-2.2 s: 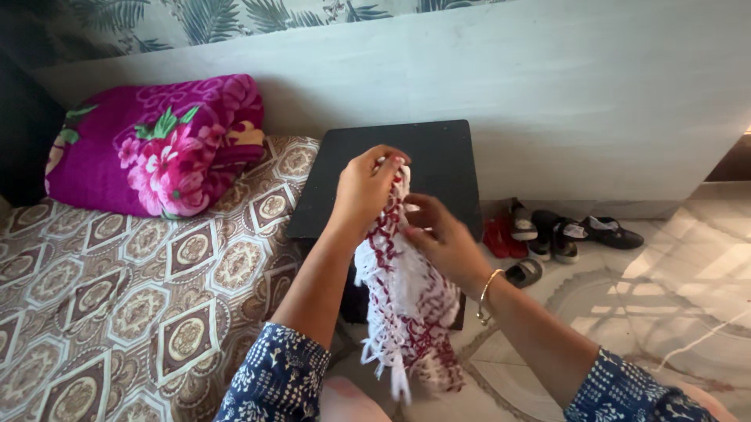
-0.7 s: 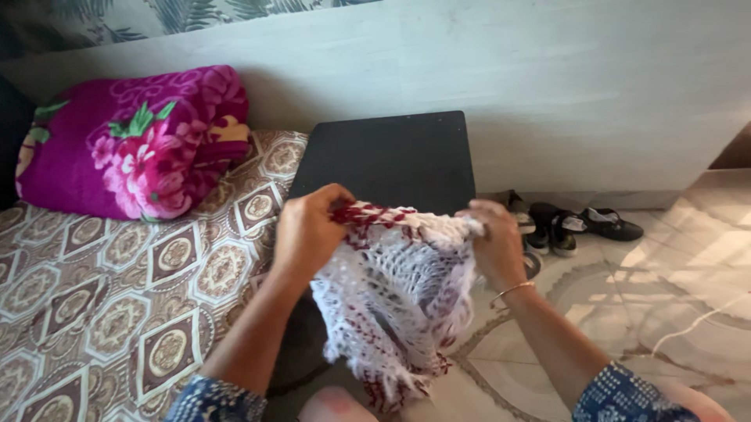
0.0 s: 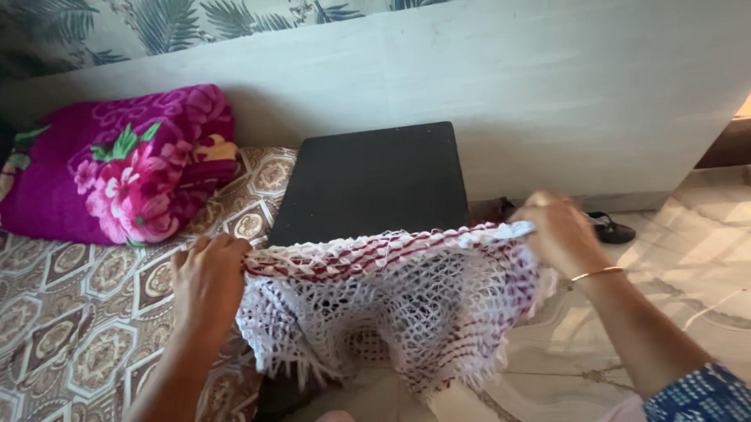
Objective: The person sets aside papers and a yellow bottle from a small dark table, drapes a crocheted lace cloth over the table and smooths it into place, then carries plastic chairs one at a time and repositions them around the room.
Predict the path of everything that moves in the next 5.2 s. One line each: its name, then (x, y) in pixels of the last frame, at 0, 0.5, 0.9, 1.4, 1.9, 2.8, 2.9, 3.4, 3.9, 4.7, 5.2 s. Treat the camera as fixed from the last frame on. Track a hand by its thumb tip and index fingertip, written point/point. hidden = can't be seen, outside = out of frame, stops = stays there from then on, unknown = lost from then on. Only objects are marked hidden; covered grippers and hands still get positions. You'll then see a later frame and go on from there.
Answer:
white and maroon crocheted lace cloth: (393, 299) (379, 246) (368, 182) (372, 216) (379, 226) (400, 244) (401, 243) (400, 245) (402, 245) (400, 246) (401, 237)
left hand: (234, 263)/(247, 251) (188, 178)/(198, 150) (279, 117)/(190, 76) (307, 214)/(285, 199) (309, 231)/(285, 215) (309, 279)/(293, 251) (302, 287)/(287, 252) (324, 236)/(309, 207) (370, 203)/(353, 183) (325, 163)/(320, 160) (367, 146)/(355, 123)
right hand: (532, 235)/(512, 223) (522, 131)/(509, 130) (383, 76)/outside (423, 211)/(432, 181) (451, 206)/(467, 191) (483, 222)/(489, 213) (484, 224)/(489, 215) (479, 226)/(487, 176) (414, 218)/(421, 189) stops

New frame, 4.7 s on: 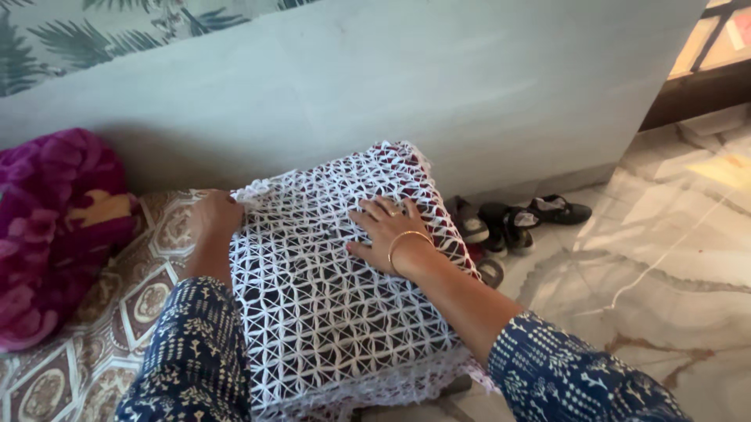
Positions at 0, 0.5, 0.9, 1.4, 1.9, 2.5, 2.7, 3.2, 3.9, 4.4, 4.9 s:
left hand: (238, 198)/(232, 195) (283, 171)/(265, 146) (387, 180)/(363, 160) (319, 206)/(298, 185) (244, 202)/(228, 181) (242, 189)/(227, 178) (248, 204)/(237, 190) (276, 235)/(254, 217) (278, 238)/(252, 219) (282, 241)/(257, 218) (288, 302)/(276, 277)
right hand: (348, 245)/(353, 211) (347, 245)/(352, 209) (371, 209)/(383, 165) (375, 205)/(383, 176) (373, 216)/(383, 186) (377, 216)/(385, 188) (377, 216)/(385, 188) (376, 215)/(384, 187) (379, 198)/(386, 178) (394, 267)/(385, 228) (398, 298)/(386, 252)

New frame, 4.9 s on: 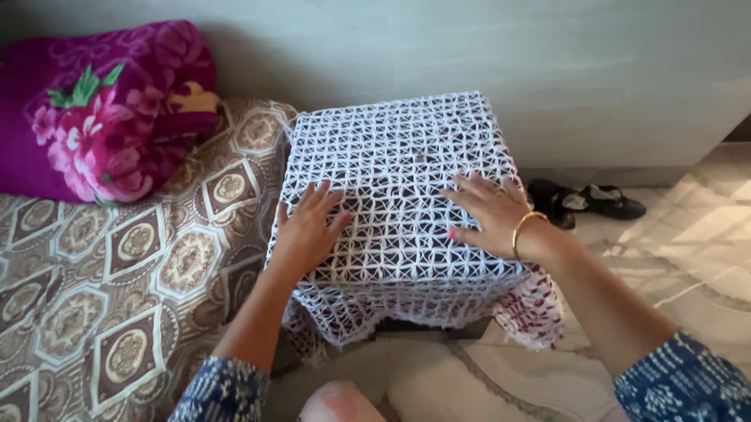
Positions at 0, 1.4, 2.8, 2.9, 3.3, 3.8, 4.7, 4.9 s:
left hand: (348, 214)/(339, 192) (343, 226)/(327, 201) (343, 201)/(320, 179) (346, 198)/(316, 173) (357, 190)/(339, 161) (356, 190)/(342, 159) (291, 117)/(297, 102) (268, 90)/(275, 80)
right hand: (450, 233)/(445, 191) (473, 249)/(475, 216) (432, 180)/(437, 147) (433, 178)/(439, 146) (436, 152)/(441, 124) (433, 142)/(438, 124) (429, 149)/(441, 124) (426, 149)/(440, 124)

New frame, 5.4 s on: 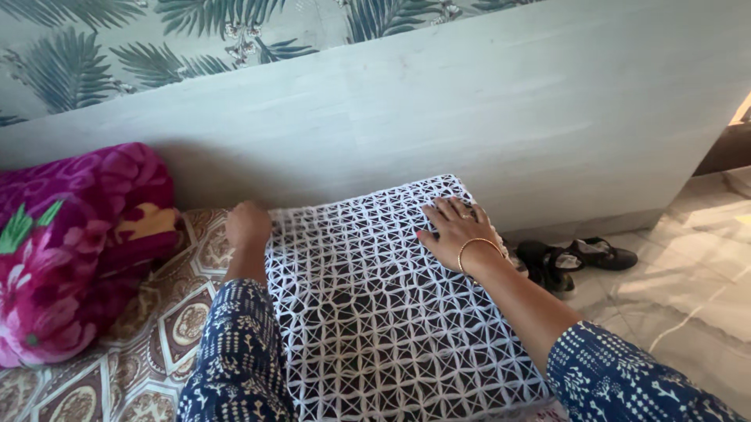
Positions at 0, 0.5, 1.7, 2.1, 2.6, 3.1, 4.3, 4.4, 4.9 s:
white and maroon crocheted lace cloth: (390, 299) (393, 305) (402, 317) (414, 314) (408, 317) (383, 312) stops
left hand: (262, 201)/(257, 205) (304, 211)/(278, 184) (329, 252)/(306, 228) (330, 254)/(305, 229) (332, 251)/(307, 219) (519, 269)/(501, 259) (497, 270)/(499, 264) (497, 268)/(497, 264) (509, 264)/(498, 265)
right hand: (419, 232)/(426, 204) (420, 232)/(427, 203) (416, 300)/(413, 253) (483, 195)/(471, 202) (479, 204)/(470, 208) (466, 223)/(461, 217) (473, 217)/(466, 213) (481, 217)/(469, 206) (480, 216)/(462, 208)

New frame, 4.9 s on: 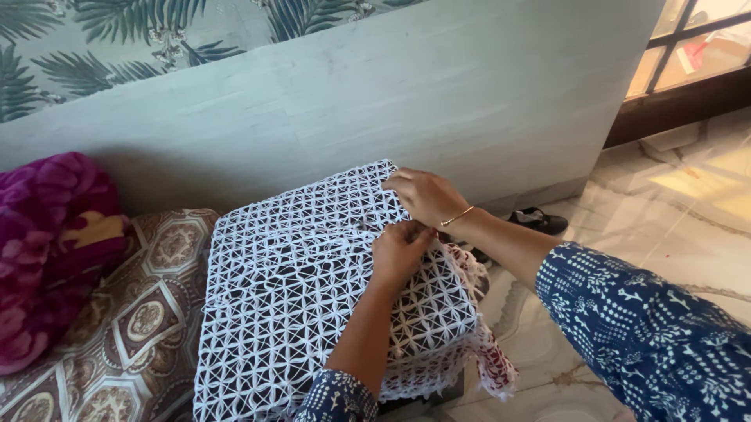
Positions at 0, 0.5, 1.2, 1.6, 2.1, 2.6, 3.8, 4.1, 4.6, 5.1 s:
left hand: (432, 230)/(425, 234) (428, 235)/(420, 231) (422, 231)/(420, 228) (420, 230)/(423, 227) (419, 224)/(415, 222) (427, 229)/(423, 216) (487, 297)/(446, 249) (392, 289)/(359, 255) (310, 320)/(276, 291) (203, 365)/(198, 360)
right hand: (403, 191)/(386, 186) (399, 195)/(387, 190) (407, 184)/(395, 175) (405, 186)/(395, 179) (409, 195)/(397, 182) (415, 200)/(411, 193) (386, 210)/(378, 184) (373, 235)/(364, 199) (382, 286)/(371, 245) (434, 285)/(439, 253)

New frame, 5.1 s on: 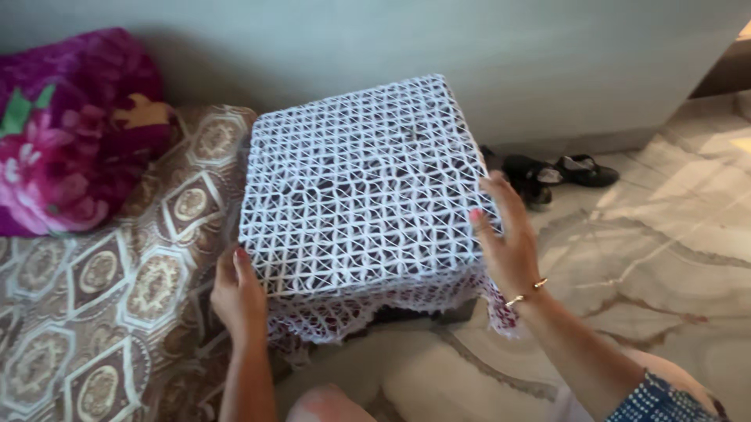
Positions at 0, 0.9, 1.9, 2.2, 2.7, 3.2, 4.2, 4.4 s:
white and maroon crocheted lace cloth: (364, 202) (326, 163) (320, 169) (318, 168) (319, 170) (320, 167) (308, 172) (304, 172)
left hand: (241, 251)/(236, 247) (210, 188)/(212, 191) (359, 235)/(324, 196) (345, 222)/(334, 198) (339, 237)/(306, 219) (350, 218)/(351, 204) (416, 222)/(392, 216) (408, 229)/(390, 233)
right hand: (473, 211)/(485, 181) (421, 165)/(426, 140) (380, 216)/(371, 180) (393, 200)/(380, 186) (403, 206)/(400, 181) (408, 193)/(428, 164) (425, 279)/(425, 260) (415, 275)/(423, 245)

